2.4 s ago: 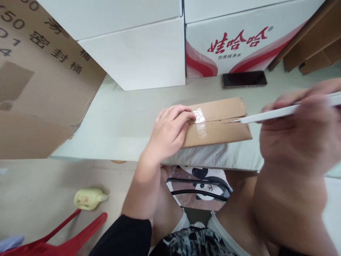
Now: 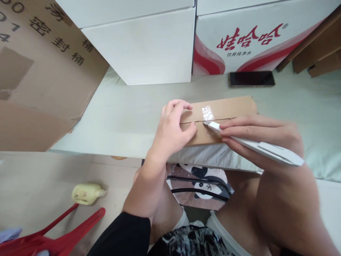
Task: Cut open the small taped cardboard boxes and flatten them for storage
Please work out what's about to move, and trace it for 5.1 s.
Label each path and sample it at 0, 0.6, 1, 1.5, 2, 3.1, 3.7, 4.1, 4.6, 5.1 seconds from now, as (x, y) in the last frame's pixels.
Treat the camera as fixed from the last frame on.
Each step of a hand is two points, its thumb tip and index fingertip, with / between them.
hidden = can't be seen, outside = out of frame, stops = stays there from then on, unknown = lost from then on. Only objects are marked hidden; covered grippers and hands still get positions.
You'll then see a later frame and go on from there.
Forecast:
white utility knife: (253, 144) (257, 145) (253, 144) (271, 142) (292, 141) (258, 141) (265, 140) (253, 141) (253, 141) (261, 140)
left hand: (189, 123)/(192, 112) (189, 123)/(190, 109) (190, 122)/(191, 109) (192, 123)/(191, 110) (190, 122)/(189, 105) (189, 120)/(189, 107) (189, 121)/(190, 109) stops
right hand: (222, 141)/(217, 141) (224, 139)/(219, 141) (223, 138)/(219, 140) (232, 131)/(230, 133) (241, 130)/(241, 134) (224, 138)/(220, 134) (229, 134)/(226, 135) (223, 137)/(218, 136) (223, 135)/(218, 136) (227, 133)/(225, 134)

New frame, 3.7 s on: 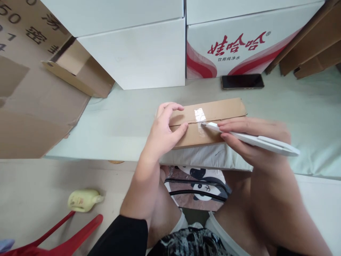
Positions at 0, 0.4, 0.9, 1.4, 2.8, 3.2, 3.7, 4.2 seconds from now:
small taped cardboard box: (205, 123) (205, 123) (205, 123) (206, 123) (206, 123) (209, 126) (212, 127) (217, 126)
white utility knife: (250, 139) (240, 141) (239, 141) (246, 139) hidden hidden hidden hidden
left hand: (183, 124)/(183, 112) (182, 124)/(183, 112) (182, 124)/(183, 112) (183, 124)/(183, 113) (175, 121)/(178, 111) (187, 130)/(185, 127) (189, 133)/(179, 128) (185, 158)/(172, 139)
right hand: (219, 135)/(215, 136) (213, 138)/(208, 137) (213, 136)/(208, 137) (217, 134)/(214, 136) (239, 118)/(233, 111) (254, 119)/(228, 120) (264, 124)/(233, 128) (301, 123)/(255, 130)

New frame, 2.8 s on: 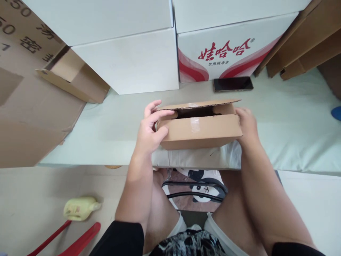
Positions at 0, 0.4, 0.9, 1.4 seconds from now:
small taped cardboard box: (198, 125) (201, 128) (203, 129) (206, 128)
left hand: (169, 124)/(172, 114) (180, 132)/(179, 130) (181, 136)/(173, 131) (177, 160)/(165, 142)
right hand: (231, 119)/(225, 113) (241, 120)/(218, 122) (249, 125)/(223, 129) (279, 124)/(243, 130)

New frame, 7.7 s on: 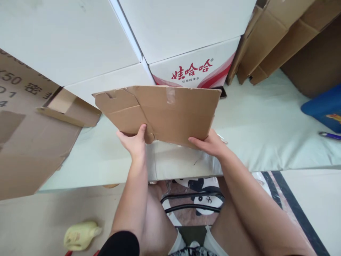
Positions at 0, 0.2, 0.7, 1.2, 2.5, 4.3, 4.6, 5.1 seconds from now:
small taped cardboard box: (160, 114) (167, 103) hidden hidden (281, 23) (272, 49) stops
left hand: (143, 125)/(125, 128) (136, 123)/(119, 123) (195, 124)/(189, 117) (290, 87)/(297, 74) (268, 92)/(268, 93) (178, 138)/(177, 142) (118, 135)/(126, 138) (62, 157)/(63, 162)
right hand: (189, 139)/(190, 135) (197, 131)/(196, 131) outside outside (254, 69)/(257, 55) (232, 105)/(238, 89) (177, 120)/(166, 105) (68, 135)/(52, 137)

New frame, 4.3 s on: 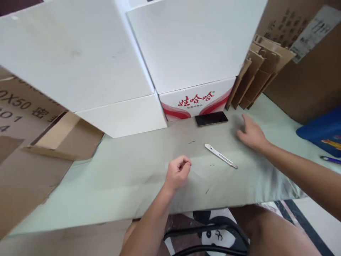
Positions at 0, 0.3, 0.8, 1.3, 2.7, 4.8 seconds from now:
small taped cardboard box: (67, 138) (67, 138) (67, 138) (78, 143) (186, 157) (184, 160)
left hand: (192, 164)/(190, 168) (131, 162)/(140, 165) (64, 188)/(64, 194) (38, 203)/(41, 210) (153, 152)/(157, 163) (162, 152)/(149, 146)
right hand: (237, 129)/(239, 114) (188, 144)/(177, 130) (72, 160)/(54, 162) (65, 158)/(66, 158) (222, 152)/(221, 146) unknown

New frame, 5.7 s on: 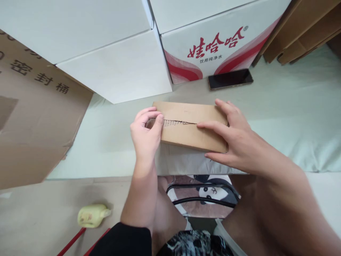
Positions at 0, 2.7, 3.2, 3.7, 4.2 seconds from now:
small taped cardboard box: (191, 126) (169, 110) (186, 117) (188, 124) (185, 125)
right hand: (204, 153)/(198, 127) (194, 127)/(185, 127) (206, 116)/(186, 121) (194, 127)/(196, 100) (230, 110)/(229, 107)

